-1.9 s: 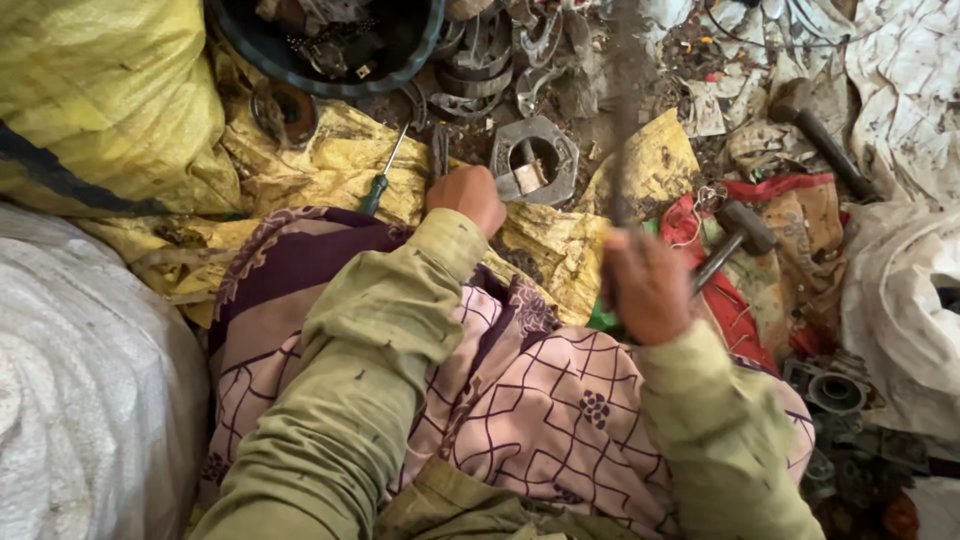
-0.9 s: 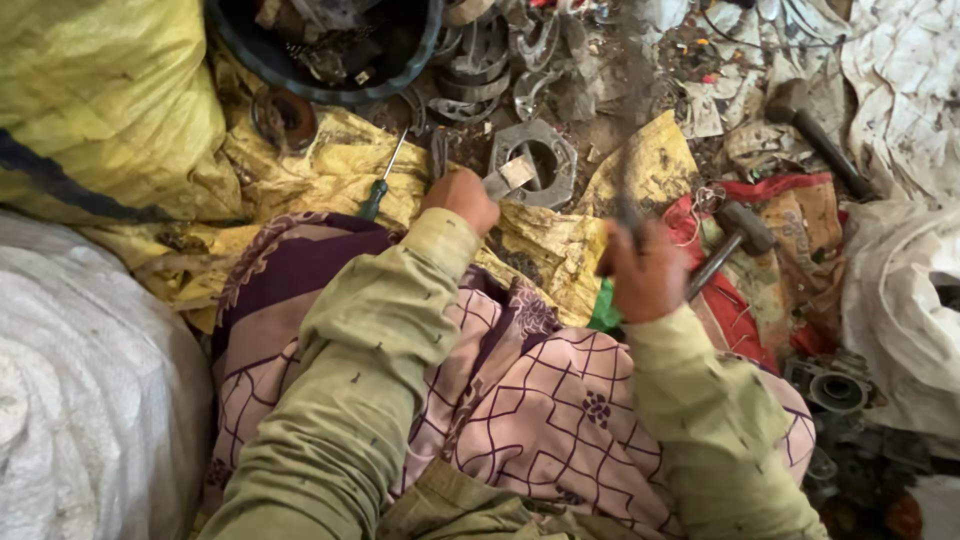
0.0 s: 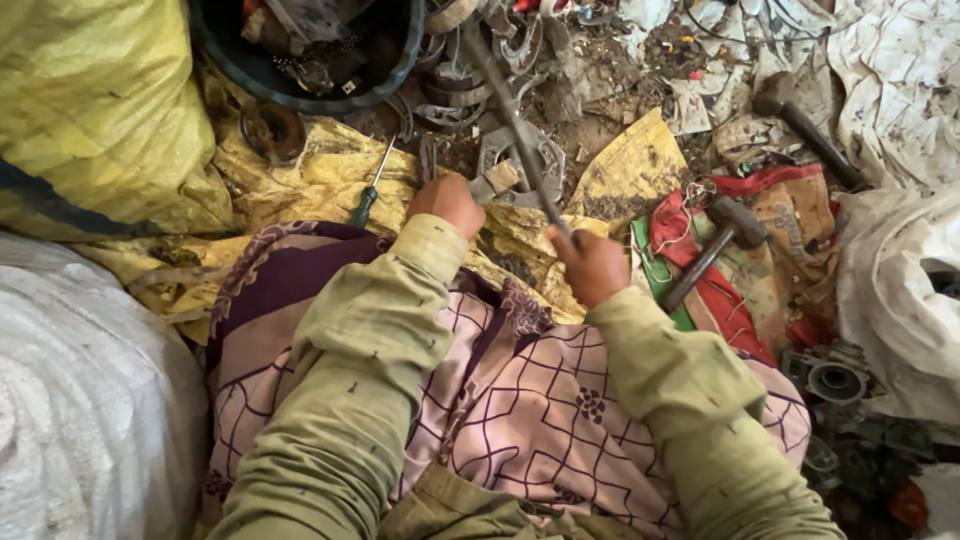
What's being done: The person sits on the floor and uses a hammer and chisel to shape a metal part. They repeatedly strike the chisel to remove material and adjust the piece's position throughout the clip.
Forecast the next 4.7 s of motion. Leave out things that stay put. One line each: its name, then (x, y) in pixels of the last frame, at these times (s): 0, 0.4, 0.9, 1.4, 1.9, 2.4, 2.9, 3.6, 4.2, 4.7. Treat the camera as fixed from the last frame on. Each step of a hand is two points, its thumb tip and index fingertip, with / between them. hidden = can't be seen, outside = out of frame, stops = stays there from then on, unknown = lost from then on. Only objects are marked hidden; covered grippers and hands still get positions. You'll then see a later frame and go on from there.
long metal chopping blade: (522, 147) (524, 170) (524, 162) (526, 174) (532, 167) (551, 155) (565, 139) (569, 144) (587, 146) (544, 160)
left hand: (471, 206)/(463, 201) (472, 209)/(465, 204) (475, 210)/(465, 207) (469, 208)/(465, 201) (473, 211)/(467, 209) (476, 209)/(472, 205) (470, 209)/(467, 208) (459, 202)/(458, 200) (461, 223)/(453, 213) (459, 216)/(454, 210)
right hand: (550, 232)/(567, 257) (549, 232)/(567, 256) (549, 234)/(563, 250) (550, 237)/(565, 263) (557, 236)/(566, 252) (558, 246)/(563, 234) (566, 230)/(581, 244) (576, 239)/(577, 272) (585, 229)/(580, 264) (568, 238)/(573, 266)

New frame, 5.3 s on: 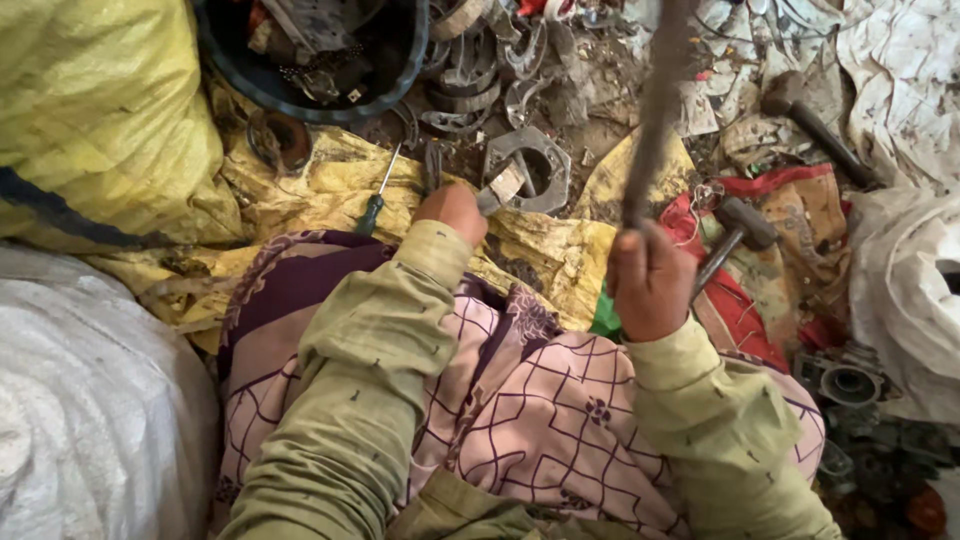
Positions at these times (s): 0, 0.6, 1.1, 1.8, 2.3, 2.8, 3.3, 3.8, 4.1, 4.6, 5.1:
long metal chopping blade: (653, 135) (667, 140) (694, 147) (500, 174) (509, 169) (521, 169) (508, 175) (510, 176) (708, 138) (656, 137) (660, 146)
curved metal brake shoe: (499, 189) (491, 190) (492, 195) (488, 206) (495, 208) (494, 211) (493, 208) (496, 207) (506, 202) stops
right hand: (624, 245)/(613, 262) (597, 239)/(593, 250) (605, 231)/(602, 245) (533, 233)/(562, 259) (540, 230)/(565, 258) (536, 240)/(561, 265) (534, 244)/(562, 262) (542, 244)/(567, 265) (643, 241)/(634, 253) (640, 242)/(625, 265) (651, 250)/(632, 267)

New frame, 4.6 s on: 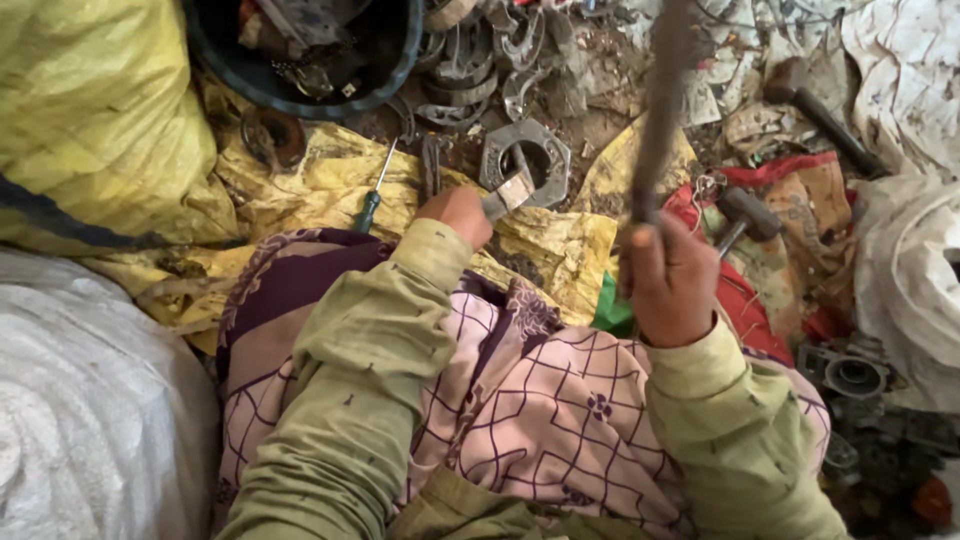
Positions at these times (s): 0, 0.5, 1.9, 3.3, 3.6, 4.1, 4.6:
long metal chopping blade: (657, 127) (661, 137) (553, 156) (524, 187) (679, 126) (725, 136) (673, 129)
right hand: (641, 235)/(626, 258) (653, 243)/(634, 260) (577, 233)/(587, 271) (563, 233)/(579, 246) (629, 242)/(616, 268) (651, 240)/(637, 267) (642, 237)/(625, 271)

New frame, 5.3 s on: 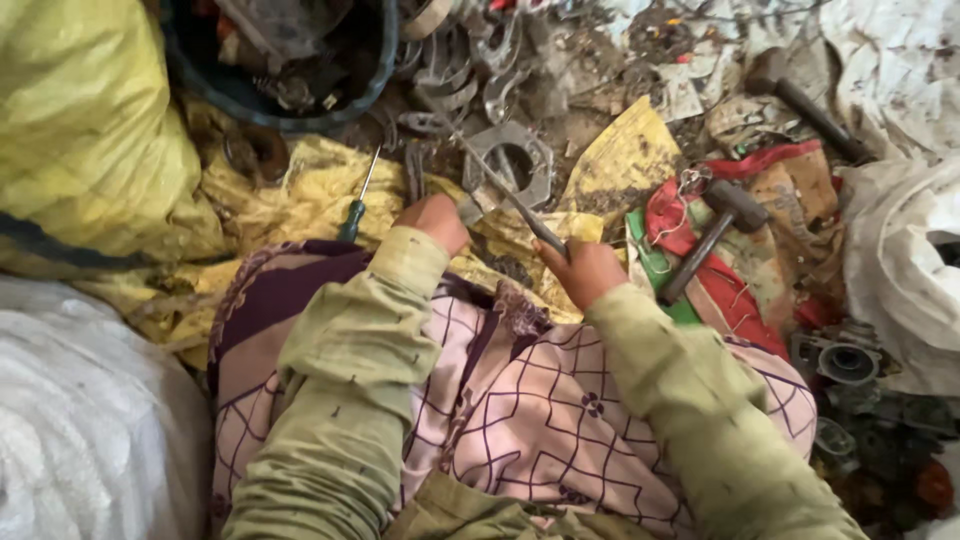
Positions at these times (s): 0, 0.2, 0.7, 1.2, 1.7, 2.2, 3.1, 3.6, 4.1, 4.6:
long metal chopping blade: (498, 183) (544, 168) (554, 155) (569, 137) (575, 136) (561, 163) (616, 93) (546, 223) stops
curved metal brake shoe: (477, 204) (486, 198) (489, 198) (493, 202) (492, 203) (502, 201) (489, 190) (485, 189) (499, 228) (507, 242)
left hand: (455, 232)/(448, 227) (457, 231)/(448, 227) (457, 230)/(451, 229) (464, 228)/(459, 226) (464, 228)/(460, 222) (474, 225)/(469, 221) (474, 198)/(477, 185) (470, 204)/(472, 187) (464, 245)/(473, 219) (473, 273)/(483, 254)
right hand: (546, 240)/(571, 256) (568, 223)/(588, 253) (585, 222)/(590, 257) (609, 223)/(605, 262) (599, 225)/(601, 259) (589, 227)/(600, 260) (621, 203)/(605, 244) (536, 266)/(539, 260) (603, 189)/(536, 189) (679, 196)/(570, 193)

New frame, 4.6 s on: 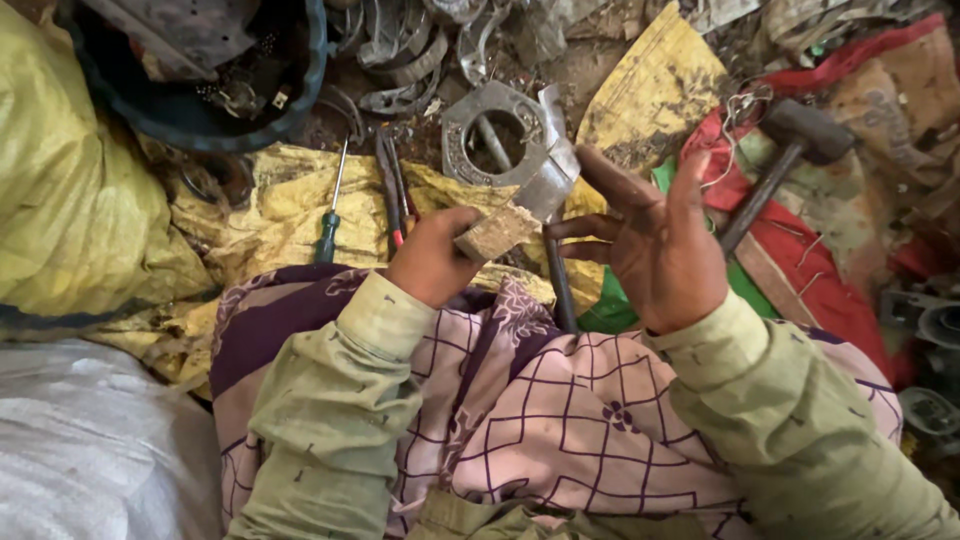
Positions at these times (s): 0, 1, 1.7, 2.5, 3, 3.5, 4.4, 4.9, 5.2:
long metal chopping blade: (552, 218) (552, 218) (552, 218) (552, 218) (552, 218) (552, 218) (568, 186) (586, 167) (572, 177)
curved metal brake shoe: (518, 214) (565, 238) (590, 218) (566, 185) (541, 171) (541, 163) (493, 138) (466, 121) (437, 116)
left hand: (484, 254)/(492, 232) (577, 278)/(555, 230) (582, 257)/(576, 225) (569, 244)/(555, 222) (553, 208)/(543, 187) (559, 192)/(543, 171) (505, 169)/(485, 159) (490, 147)/(489, 131) (440, 172)/(480, 134)
right hand: (708, 156)/(578, 155) (556, 212)/(582, 179) (608, 168)/(591, 164) (591, 176)/(628, 117) (618, 162)/(626, 135) (613, 201)/(619, 136) (588, 234)/(610, 225) (633, 164)/(624, 181) (573, 222)/(585, 219)

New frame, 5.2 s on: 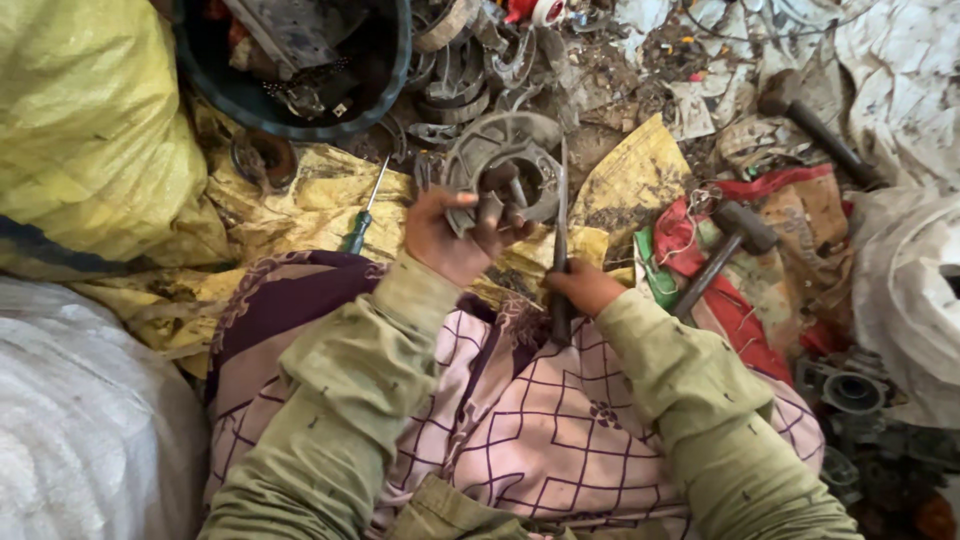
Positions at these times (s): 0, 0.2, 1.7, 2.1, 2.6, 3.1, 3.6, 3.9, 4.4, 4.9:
long metal chopping blade: (561, 233) (558, 236) (561, 234) (561, 234) (561, 234) (561, 234) (561, 234) (561, 234) (561, 234) (544, 246)
curved metal brake shoe: (473, 153) (450, 148) (456, 165) (457, 165) (456, 164) (457, 164) (456, 163) (458, 164) (461, 156) (482, 206)
left hand: (464, 200)/(504, 175) (449, 223)/(480, 193) (451, 248)/(478, 211) (454, 252)/(482, 207) (451, 249)/(478, 211) (453, 251)/(480, 211) (454, 249)/(481, 205) (454, 251)/(485, 207) (461, 222)/(487, 194) (488, 233)/(473, 218)
right hand: (547, 277)/(556, 278) (540, 292)/(562, 280) (476, 377)/(485, 277) (476, 388)/(481, 284) (476, 390)/(482, 277) (478, 391)/(484, 280) (477, 403)/(477, 290) (478, 400)/(480, 284) (507, 339)/(505, 313) (521, 307)/(545, 299)

